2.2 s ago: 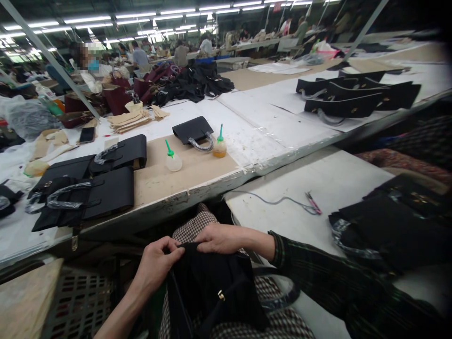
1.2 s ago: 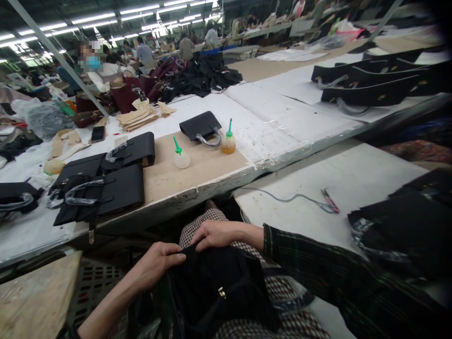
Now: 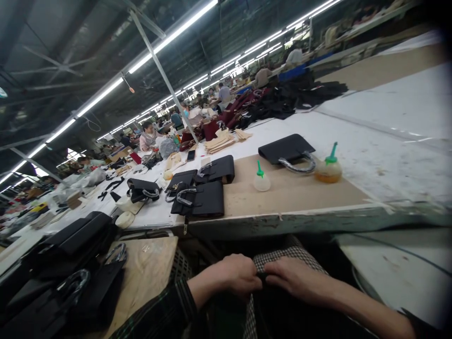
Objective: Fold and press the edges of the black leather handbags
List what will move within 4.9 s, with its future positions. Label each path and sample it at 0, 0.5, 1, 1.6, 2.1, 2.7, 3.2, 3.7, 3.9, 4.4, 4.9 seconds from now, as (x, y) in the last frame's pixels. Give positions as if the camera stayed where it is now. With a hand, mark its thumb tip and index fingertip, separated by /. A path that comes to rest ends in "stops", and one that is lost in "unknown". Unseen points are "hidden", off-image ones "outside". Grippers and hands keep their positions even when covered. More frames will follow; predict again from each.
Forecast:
black leather handbag with gold clasp: (290, 315) outside outside outside outside outside (290, 335) outside outside (296, 334) (297, 251)
left hand: (256, 287)/(251, 292) (255, 261)/(256, 293) (262, 307)/(257, 310) (260, 302)/(256, 295) (263, 291)/(256, 309) (262, 299)/(254, 308) (247, 320)/(244, 336) (248, 330)/(248, 335) unknown
right hand: (269, 277)/(270, 284) (272, 280)/(275, 283) (281, 280)/(280, 280) (267, 286)/(259, 282) (273, 290)/(267, 288) (269, 296)/(261, 291) (274, 298)/(269, 299) (262, 336)/(263, 330) (263, 331)/(264, 330) (266, 299)/(278, 302) (346, 255)/(337, 247)

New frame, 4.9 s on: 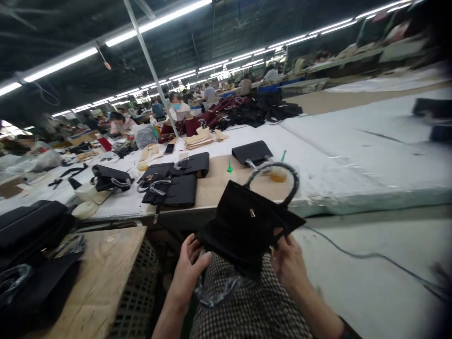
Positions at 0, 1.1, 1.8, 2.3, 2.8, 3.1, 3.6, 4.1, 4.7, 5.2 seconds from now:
black leather handbag with gold clasp: (246, 229) (249, 280) (243, 289) (243, 281) (248, 283) (248, 285) (246, 289) (246, 289) (245, 293) (244, 297)
left hand: (209, 250)/(196, 236) (213, 284)/(213, 284) (207, 281)/(207, 270) (205, 269)/(202, 259) (206, 264)/(200, 269) (207, 263)/(201, 271) (208, 268)/(201, 273) (210, 266)/(202, 271) (222, 251)/(215, 256) (206, 272)/(195, 280)
right hand: (276, 229)/(272, 225) (303, 292)/(294, 291) (229, 266)/(223, 260) (224, 247)/(226, 247) (225, 245)/(226, 245) (224, 246)/(225, 246) (223, 247)/(224, 248) (224, 247)/(226, 246) (222, 250)/(222, 240) (220, 256)/(217, 249)

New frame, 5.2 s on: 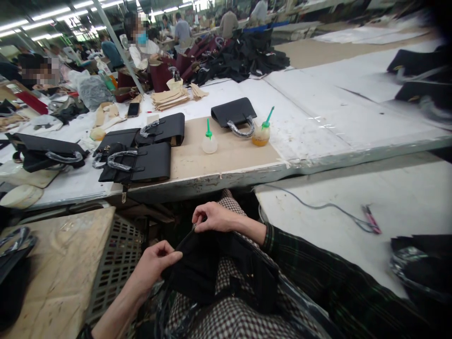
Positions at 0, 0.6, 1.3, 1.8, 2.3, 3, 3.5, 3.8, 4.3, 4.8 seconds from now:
black leather handbag with gold clasp: (222, 266) (223, 265) (229, 256) (228, 256) (227, 256) (224, 256) (224, 252) (220, 252) (234, 254) (243, 246)
left hand: (183, 251)/(171, 259) (193, 239)/(186, 240) (208, 224)/(204, 223) (205, 227)/(200, 224) (205, 226)/(202, 224) (208, 216)/(205, 221) (204, 219)/(201, 220) (210, 225)/(212, 222) (208, 240)/(218, 223) (230, 230)/(233, 227)
right hand: (198, 231)/(195, 224) (200, 229)/(195, 220) (210, 219)/(211, 213) (215, 223)/(214, 223) (212, 215)/(212, 216) (212, 217)/(210, 208) (227, 228)/(220, 214) (256, 262)/(247, 238) (266, 253)/(254, 235) (263, 240)/(258, 232)

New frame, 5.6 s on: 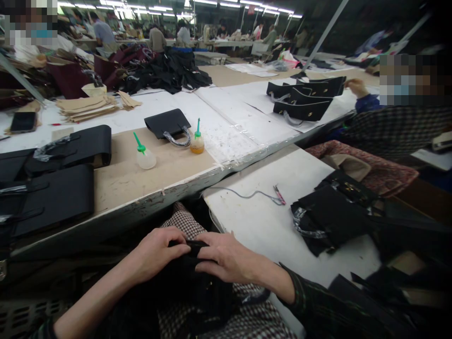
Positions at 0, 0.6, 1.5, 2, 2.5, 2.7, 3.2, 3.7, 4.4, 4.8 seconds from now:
black leather handbag with gold clasp: (187, 287) (190, 283) (185, 282) (185, 279) (184, 280) (184, 280) (186, 284) (186, 281) (191, 276) (189, 274)
left hand: (189, 247)/(189, 252) (187, 257)/(183, 262) (172, 255)/(167, 261) (172, 248)/(170, 252) (175, 253)/(179, 247) (179, 252)/(184, 248) (183, 253)/(185, 259) (179, 244)/(175, 252) stops
right hand: (198, 270)/(199, 265) (204, 266)/(195, 247) (202, 257)/(197, 257) (204, 252)/(200, 244) (201, 253)/(195, 251) (201, 254)/(195, 253) (203, 254)/(193, 248) (202, 252)/(194, 248) (203, 244)/(207, 238) (206, 247)/(204, 251)

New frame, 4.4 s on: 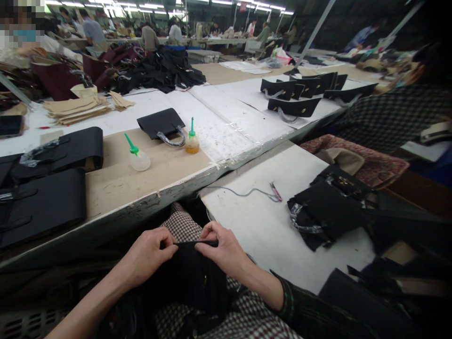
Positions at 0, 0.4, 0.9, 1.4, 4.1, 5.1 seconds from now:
black leather handbag with gold clasp: (187, 280) (185, 278) (187, 283) (186, 294) (127, 305) (173, 304)
left hand: (175, 246)/(169, 254) (177, 246)/(172, 253) (176, 248)/(170, 255) (171, 253)/(166, 257) (128, 299)/(132, 282) (151, 278)/(151, 288)
right hand: (199, 246)/(203, 240) (202, 250)/(201, 253) (206, 251)/(207, 264) (183, 260)/(194, 260) unknown

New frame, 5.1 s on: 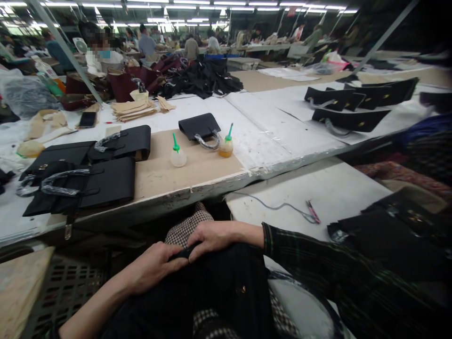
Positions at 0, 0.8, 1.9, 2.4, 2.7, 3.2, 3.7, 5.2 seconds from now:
black leather handbag with gold clasp: (205, 290) (202, 287) (202, 298) (200, 304) (198, 301) (196, 301) (193, 301) (196, 296)
left hand: (188, 261)/(185, 269) (179, 256)/(175, 251) (186, 262)/(186, 256) (188, 254)/(186, 255) (181, 260)/(181, 265) (180, 258)/(180, 261) (180, 260)/(182, 267) (180, 258)/(179, 264)
right hand: (191, 264)/(190, 259) (193, 253)/(189, 243) (206, 251)/(197, 254) (201, 260)/(197, 250) (196, 256)/(187, 251) (190, 255)/(188, 252) (187, 258)/(184, 258) (190, 254)/(191, 255)

